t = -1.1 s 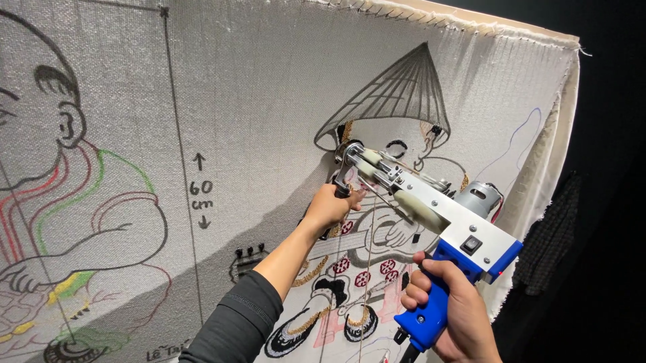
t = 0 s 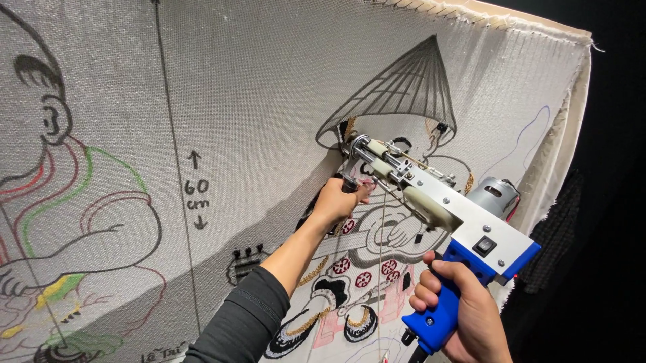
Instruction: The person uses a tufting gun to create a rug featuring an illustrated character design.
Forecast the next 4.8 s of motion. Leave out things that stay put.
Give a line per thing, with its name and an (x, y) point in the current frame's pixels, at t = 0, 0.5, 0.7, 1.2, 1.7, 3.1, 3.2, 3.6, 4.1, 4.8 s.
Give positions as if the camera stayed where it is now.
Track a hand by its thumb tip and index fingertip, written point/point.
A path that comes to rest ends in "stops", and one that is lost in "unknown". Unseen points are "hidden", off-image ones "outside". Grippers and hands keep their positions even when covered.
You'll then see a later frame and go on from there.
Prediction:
silver tufting gun with blue handle: (453, 218) (475, 239) (486, 248) (462, 238) (455, 233) (446, 231) (454, 235) (475, 245) (453, 237) (436, 222)
left hand: (373, 187)/(367, 193) (396, 209)/(398, 208) (403, 214)/(403, 218) (388, 219)/(388, 217) (382, 217)/(384, 215) (372, 206)/(378, 199) (378, 211)/(385, 204) (388, 218)/(393, 221) (380, 216)/(381, 218) (364, 195)/(366, 198)
right hand: (440, 264)/(424, 258) (471, 304)/(447, 281) (482, 312)/(457, 289) (461, 298)/(439, 280) (455, 293)/(430, 275) (442, 292)/(421, 274) (452, 302)/(427, 278) (473, 311)/(444, 288) (453, 298)/(428, 280) (424, 267)/(410, 262)

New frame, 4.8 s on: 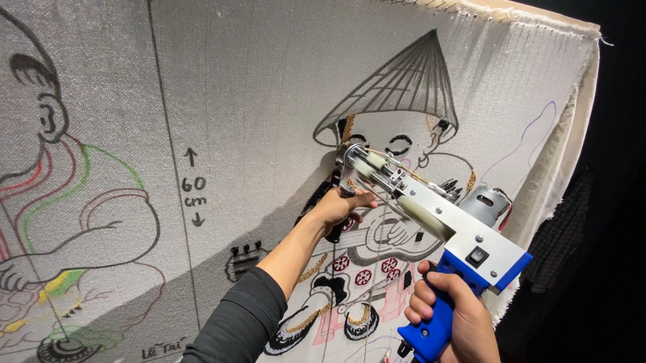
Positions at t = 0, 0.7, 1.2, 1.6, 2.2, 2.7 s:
silver tufting gun with blue handle: (446, 226) (478, 245) (488, 254) (476, 248) (449, 229) (469, 227)
left hand: (372, 197)/(373, 201) (398, 217)/(401, 216) (399, 224)/(395, 224) (394, 223)/(391, 223) (373, 201)/(372, 205) (387, 199)/(388, 199)
right hand: (435, 274)/(420, 268) (477, 315)/(449, 289) (485, 323)/(454, 298) (477, 314)/(449, 292) (439, 280)/(425, 272) (462, 285)/(441, 271)

